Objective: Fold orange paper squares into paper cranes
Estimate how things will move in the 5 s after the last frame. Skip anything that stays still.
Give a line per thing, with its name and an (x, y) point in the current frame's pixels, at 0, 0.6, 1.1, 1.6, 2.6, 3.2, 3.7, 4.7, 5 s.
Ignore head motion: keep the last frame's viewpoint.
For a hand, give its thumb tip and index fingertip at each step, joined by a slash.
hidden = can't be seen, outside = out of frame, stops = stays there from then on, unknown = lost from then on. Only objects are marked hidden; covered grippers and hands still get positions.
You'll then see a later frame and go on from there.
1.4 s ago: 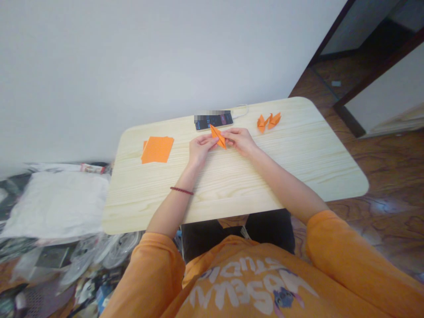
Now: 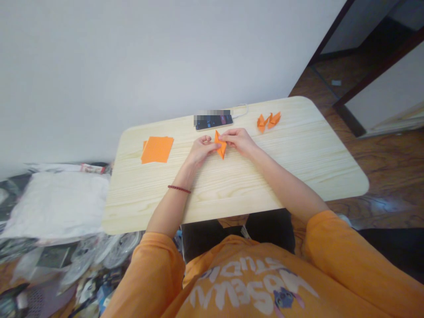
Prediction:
partly folded orange paper crane: (221, 145) (222, 148) (217, 142) (214, 137) (211, 134) (217, 136) (216, 142) (217, 141) (220, 143)
left hand: (222, 146)/(209, 142) (224, 151)/(212, 145) (220, 143)/(205, 142) (217, 138)/(204, 140) (213, 135)/(201, 140) (216, 139)/(210, 133) (218, 137)/(215, 137) (216, 132)/(215, 137) (219, 135)/(216, 138)
right hand: (217, 138)/(220, 140) (218, 134)/(225, 139) (215, 137)/(222, 140) (214, 137)/(219, 142) (214, 143)/(217, 147) (222, 131)/(225, 132) (220, 132)/(222, 132) (218, 133)/(222, 134) (218, 134)/(222, 136)

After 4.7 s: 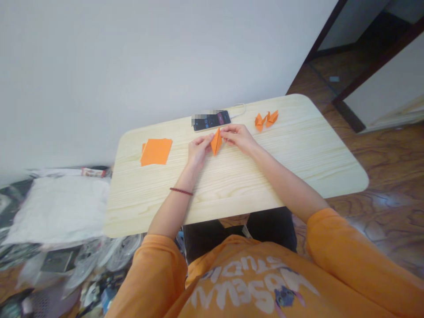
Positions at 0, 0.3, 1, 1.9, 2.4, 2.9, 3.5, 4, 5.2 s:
right hand: (217, 133)/(220, 134) (216, 134)/(220, 136) (217, 134)/(221, 136) (214, 135)/(219, 137) (216, 132)/(219, 135) (219, 131)/(221, 136) (215, 132)/(220, 138) (221, 124)/(226, 130) (225, 124)/(229, 127)

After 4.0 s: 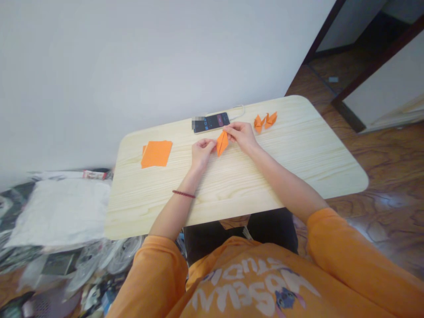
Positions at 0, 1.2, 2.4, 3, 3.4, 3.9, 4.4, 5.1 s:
partly folded orange paper crane: (222, 142) (212, 138) (216, 142) (221, 137) (219, 133) (212, 139) stops
left hand: (216, 141)/(215, 144) (210, 136)/(208, 138) (214, 138)/(214, 139) (218, 145)/(218, 133) (215, 138)/(214, 131) (216, 141)/(211, 137) (218, 139)/(215, 139) (212, 136)/(214, 140)
right hand: (220, 125)/(225, 132) (225, 126)/(228, 129) (219, 131)/(224, 132) (226, 127)/(229, 129) (226, 126)/(229, 127) (218, 134)/(219, 132) (218, 136)/(218, 137) (218, 137)/(218, 138)

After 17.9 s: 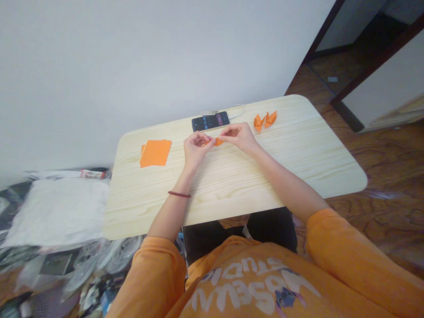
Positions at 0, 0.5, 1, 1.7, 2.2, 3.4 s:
left hand: (218, 140)/(208, 142) (215, 143)/(206, 142) (209, 145)/(203, 141) (218, 143)/(215, 143) (212, 137)/(208, 139) (218, 142)/(212, 139)
right hand: (217, 138)/(220, 138) (219, 139)/(220, 139) (220, 139)/(221, 139) (217, 142)/(220, 141) (222, 132)/(225, 131) (217, 136)/(217, 133)

